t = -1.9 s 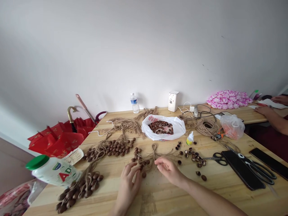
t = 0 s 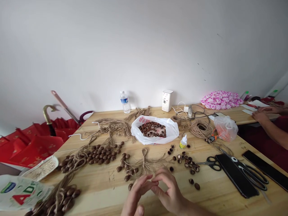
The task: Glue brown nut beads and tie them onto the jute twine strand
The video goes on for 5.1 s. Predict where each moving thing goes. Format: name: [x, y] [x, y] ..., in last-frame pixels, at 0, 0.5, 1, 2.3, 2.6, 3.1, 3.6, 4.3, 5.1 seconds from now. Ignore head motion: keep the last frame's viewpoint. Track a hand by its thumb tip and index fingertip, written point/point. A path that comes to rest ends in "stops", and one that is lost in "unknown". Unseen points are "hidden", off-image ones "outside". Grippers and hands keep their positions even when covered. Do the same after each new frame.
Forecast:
left hand: [140, 208]/[146, 178] [150, 214]/[150, 183] [149, 210]/[152, 214] [152, 202]/[152, 207] [148, 207]/[150, 207] [154, 215]/[152, 214] [155, 215]/[154, 211] outside/[153, 213] outside/[154, 213]
right hand: [153, 187]/[153, 185] [152, 185]/[160, 190] [151, 194]/[151, 198] [167, 186]/[163, 188] [157, 207]/[152, 208] outside outside outside outside

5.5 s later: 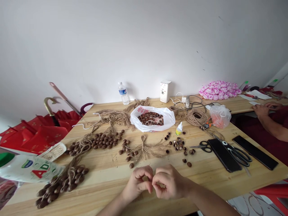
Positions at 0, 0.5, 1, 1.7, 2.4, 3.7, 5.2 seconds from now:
small glue bottle with yellow label: [179, 129] [179, 129] [179, 129] [178, 130] [168, 137] [152, 144] [150, 145]
hollow brown nut shell bead: hidden hidden [155, 170] [150, 163] stops
left hand: [153, 189]/[151, 183] [150, 182]/[152, 184] [155, 168]/[157, 171] [149, 163]/[151, 158] [146, 164]/[149, 161] stops
right hand: [155, 184]/[156, 188] [156, 182]/[154, 184] [158, 175]/[148, 169] [177, 137]/[176, 133] [173, 138]/[173, 126] [149, 144]/[153, 142] [148, 142]/[152, 136]

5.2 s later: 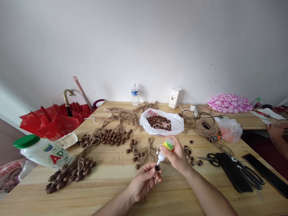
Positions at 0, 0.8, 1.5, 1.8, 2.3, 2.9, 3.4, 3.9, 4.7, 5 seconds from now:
right hand: [162, 146]/[165, 141] [162, 147]/[164, 141] [165, 141]/[167, 141] [166, 141]/[169, 137] [165, 142]/[168, 137] [165, 142]/[168, 138] [165, 143]/[167, 138] [164, 144]/[166, 139] [165, 143]/[168, 139] [167, 142]/[170, 138]

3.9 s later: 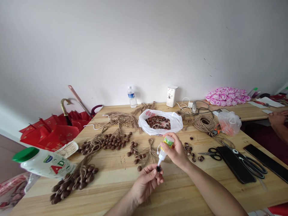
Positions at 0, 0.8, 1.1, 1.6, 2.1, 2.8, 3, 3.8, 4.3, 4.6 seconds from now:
left hand: [157, 170]/[159, 167] [157, 172]/[157, 165] [157, 172]/[157, 165] [157, 171]/[158, 166] [157, 171]/[157, 165] stops

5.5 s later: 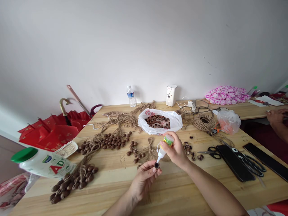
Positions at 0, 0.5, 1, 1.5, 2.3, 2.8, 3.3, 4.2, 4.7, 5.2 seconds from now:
right hand: [162, 142]/[164, 137] [162, 143]/[164, 136] [162, 143]/[164, 136] [162, 142]/[164, 136] [162, 143]/[164, 137] [162, 143]/[165, 137] [161, 144]/[163, 138] [162, 144]/[165, 138] [162, 145]/[164, 139] [161, 148]/[162, 141]

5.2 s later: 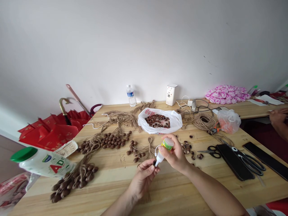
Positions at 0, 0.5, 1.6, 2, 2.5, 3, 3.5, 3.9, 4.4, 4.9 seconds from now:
small glue bottle with yellow label: [164, 150] [165, 149] [165, 149] [166, 148] [167, 144] [202, 118] [185, 129] [184, 133] stops
hollow brown nut shell bead: [155, 163] [155, 163] [155, 163] [155, 163] [155, 166] [153, 164] [170, 188] [167, 183] [161, 169] [153, 157]
left hand: [154, 167]/[155, 161] [154, 168]/[155, 161] [154, 168]/[155, 161] [154, 167]/[155, 161] [154, 171]/[154, 162] [151, 167]/[152, 159] [168, 190]/[170, 184] [166, 184]/[166, 178] [160, 171]/[161, 167] [151, 158]/[152, 155]
right hand: [161, 147]/[162, 141] [160, 147]/[162, 140] [160, 148]/[162, 141] [162, 145]/[163, 139] [168, 134]/[168, 133] [202, 122]/[197, 119] [181, 132]/[185, 128] [187, 139]/[187, 138] [164, 156]/[163, 159] [158, 159]/[158, 160]

